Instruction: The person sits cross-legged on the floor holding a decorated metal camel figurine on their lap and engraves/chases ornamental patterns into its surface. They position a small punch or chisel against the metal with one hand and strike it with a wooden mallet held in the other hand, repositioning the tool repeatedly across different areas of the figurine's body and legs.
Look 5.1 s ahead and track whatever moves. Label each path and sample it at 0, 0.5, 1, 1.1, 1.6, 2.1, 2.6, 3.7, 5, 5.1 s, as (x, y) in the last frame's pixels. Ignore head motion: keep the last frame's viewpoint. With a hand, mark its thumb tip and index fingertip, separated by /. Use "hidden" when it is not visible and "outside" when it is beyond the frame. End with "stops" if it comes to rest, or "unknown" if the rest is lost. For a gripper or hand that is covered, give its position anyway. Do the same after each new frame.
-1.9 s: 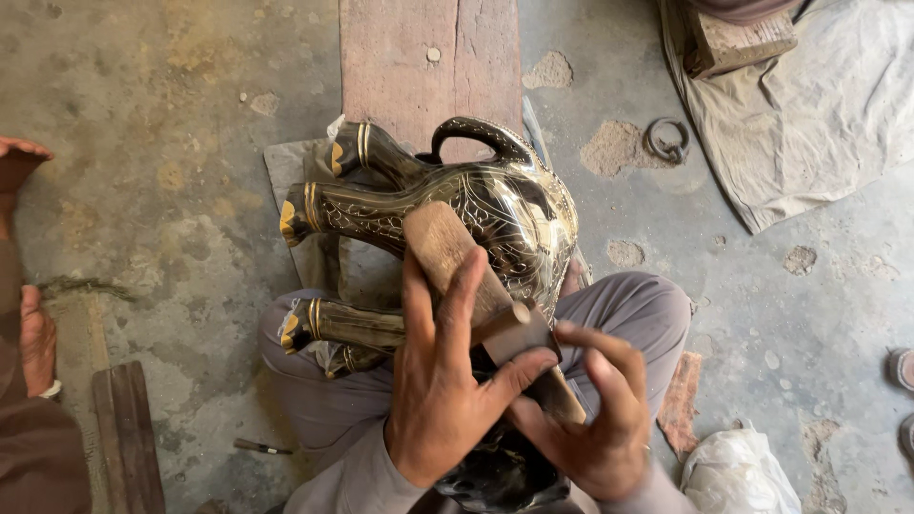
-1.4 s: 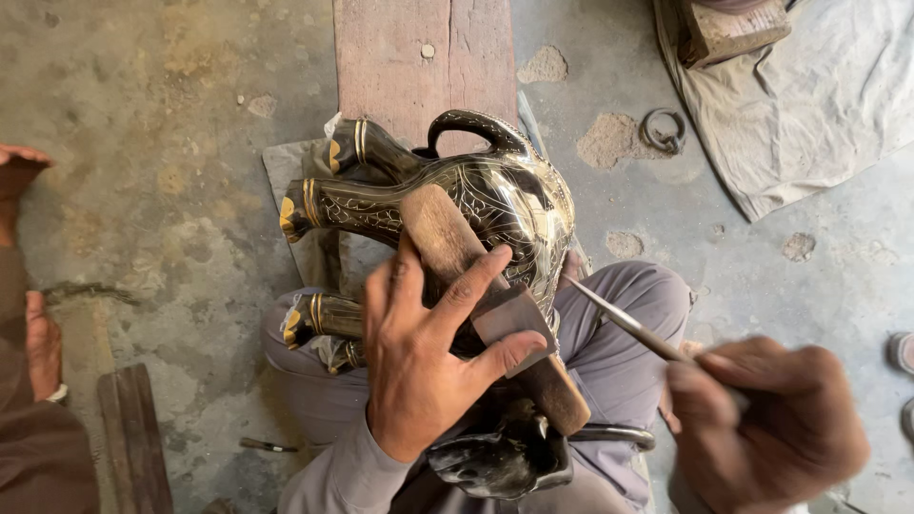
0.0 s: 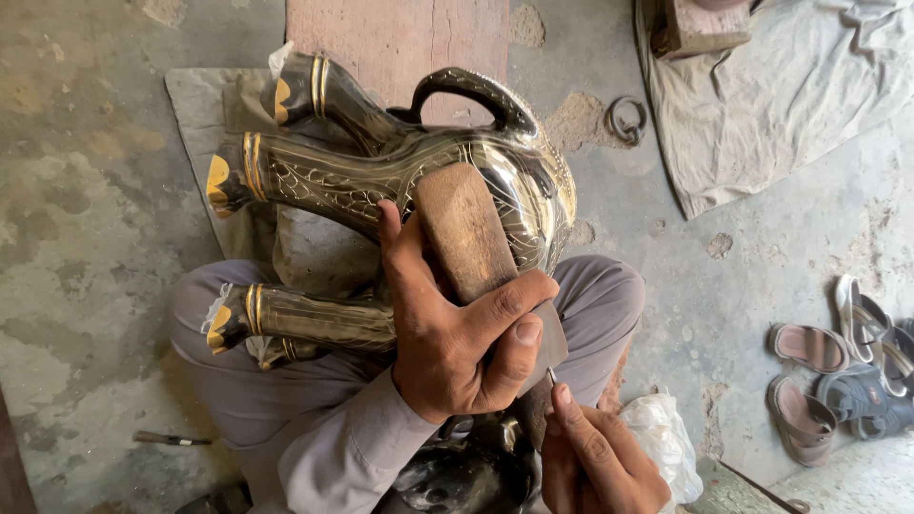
wooden mallet stick: (493, 293) (499, 298) (499, 329) (501, 325) (495, 327) (487, 333) (488, 324) (479, 337) (468, 329) (470, 334)
flat grey sharpening stone: (536, 346) (525, 359) (532, 383) (536, 383) (524, 374) (514, 378) (499, 377) (484, 395) (463, 373) (469, 381)
thin metal engraving chisel: (570, 411) (578, 410) (568, 414) (572, 429) (578, 422) (571, 411) (580, 442) (575, 458) (560, 423) (560, 423)
left hand: (531, 323)/(542, 277) (531, 319)/(546, 269) (533, 326)/(544, 285) (532, 321)/(544, 284) (528, 315)/(543, 280) (522, 318)/(540, 282) (516, 317)/(538, 282) (508, 320)/(530, 283) (492, 312)/(518, 277) (492, 315)/(518, 279)
right hand: (564, 409)/(567, 385) (580, 402)/(574, 374) (573, 404)/(557, 382) (572, 402)/(558, 383) (575, 399)/(560, 380) (569, 396)/(558, 373) (572, 397)/(565, 378) (561, 406)/(552, 388) (544, 397)/(539, 381) (543, 398)/(540, 380)

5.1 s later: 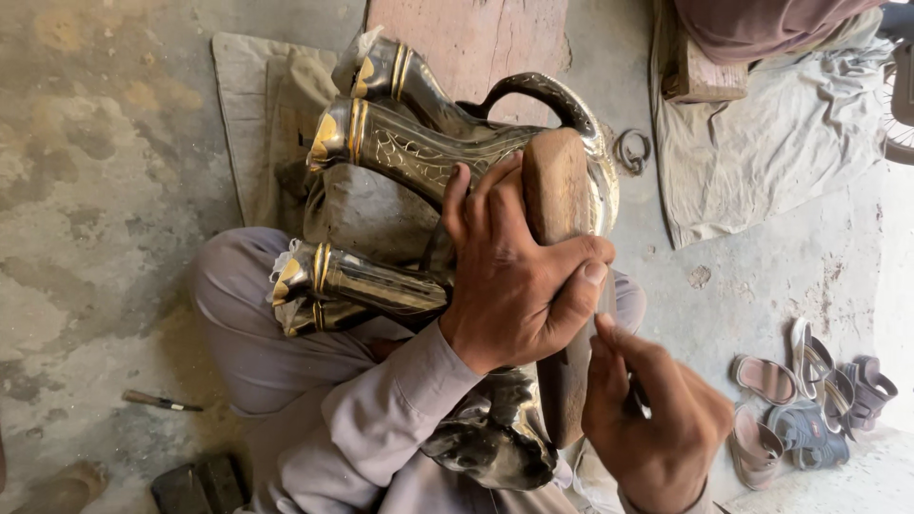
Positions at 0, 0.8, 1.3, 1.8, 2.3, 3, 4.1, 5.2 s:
wooden mallet stick: (561, 286) (526, 405) (558, 415) (577, 420) (542, 405) (695, 312) (775, 316) (674, 209)
flat grey sharpening stone: (600, 303) (120, 315) (210, 387) stops
thin metal engraving chisel: (626, 368) (632, 359) (602, 380) (505, 507) (368, 342) (613, 255) (596, 272) (522, 243)
left hand: (596, 266)/(602, 246) (59, 340)/(60, 311) (195, 348)/(171, 336) outside/(516, 502) (390, 354)/(369, 313) (606, 291)/(633, 230) (568, 283)/(612, 261) (541, 273)/(516, 238)
right hand: (610, 349)/(610, 333) (634, 365)/(642, 323) (617, 396)/(629, 375) (562, 485)/(573, 460) (571, 423)/(563, 366) (637, 369)/(673, 335) (699, 328)/(726, 311) (765, 260)/(764, 191)

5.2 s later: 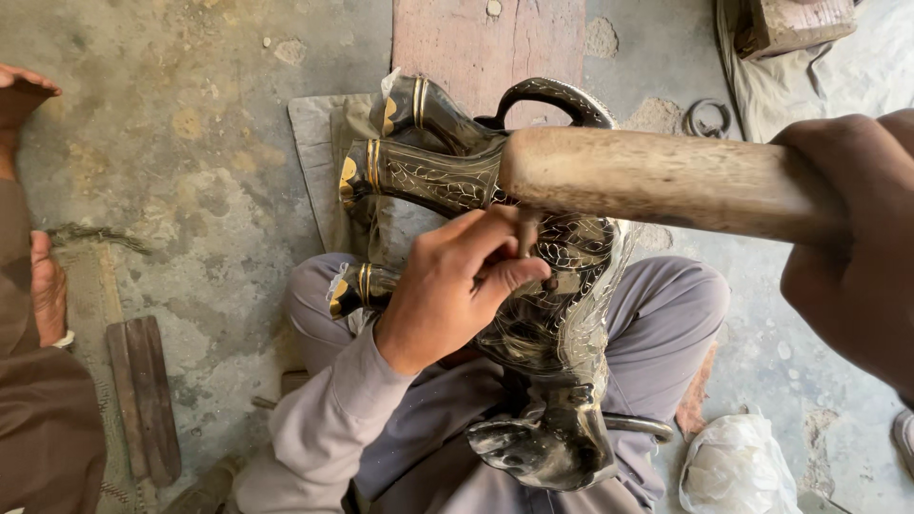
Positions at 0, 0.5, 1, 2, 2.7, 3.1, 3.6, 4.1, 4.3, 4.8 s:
wooden mallet stick: (700, 183) (694, 140) (642, 58) (554, 25) (697, 34) (804, 101) (814, 211) (735, 182) (719, 138) (705, 102)
thin metal engraving chisel: (527, 240) (513, 195) (510, 199) (493, 230) (521, 203) (596, 201) (630, 231) (593, 211) (566, 195) (529, 181)
left hand: (550, 267)/(521, 236) (552, 219)/(518, 197) (552, 215)/(512, 207) (536, 231)/(507, 240) (562, 218)/(526, 205) (616, 245)/(592, 195) (613, 258)/(654, 211) (604, 250)/(593, 198) (587, 239)/(559, 192) (565, 210)/(526, 186)
right hand: (820, 224)/(800, 146) (789, 158)/(758, 100) (719, 48)/(680, 25) (572, 16)/outside (809, 82)/(758, 21) (848, 195)/(822, 117) (783, 278)/(816, 223) (791, 220)/(808, 161) (793, 185)/(783, 114) (789, 128)/(749, 63)

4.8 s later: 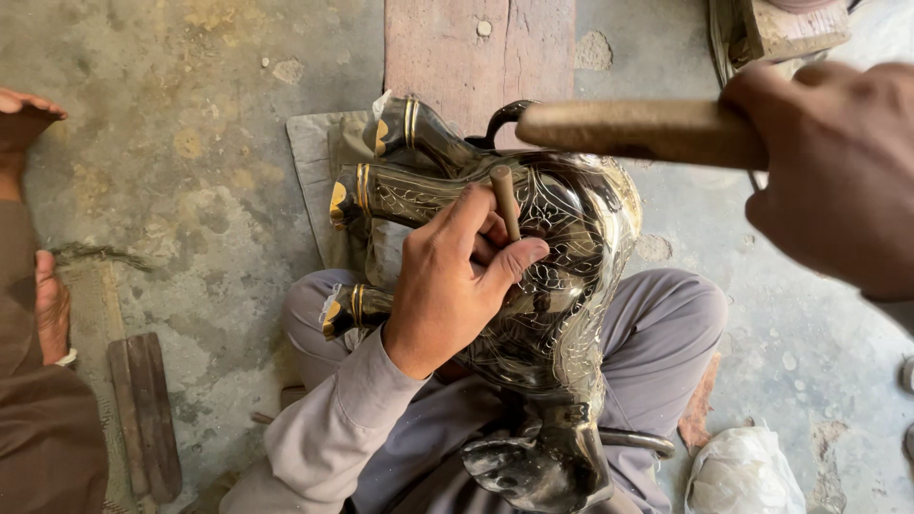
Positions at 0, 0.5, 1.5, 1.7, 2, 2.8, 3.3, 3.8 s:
wooden mallet stick: (685, 133) (722, 153) (742, 227) (721, 232) (747, 237) (762, 284) (718, 264) (742, 124)
thin metal engraving chisel: (510, 214) (555, 217) (561, 238) (576, 252) (594, 264) (595, 287) (527, 250) (533, 248)
left hand: (545, 243)/(507, 218) (570, 268)/(549, 215) (574, 288)/(565, 225) (584, 297)/(588, 225) (586, 295)/(606, 234) (568, 307)/(594, 272) (548, 296)/(528, 240) (552, 289)/(529, 238)
right hand: (769, 160)/(726, 95) (773, 223)/(758, 155) (787, 283)/(784, 227) (796, 289)/(790, 229) (782, 275)/(786, 219) (782, 314)/(799, 280) (791, 304)/(790, 256) (769, 204)/(740, 151)

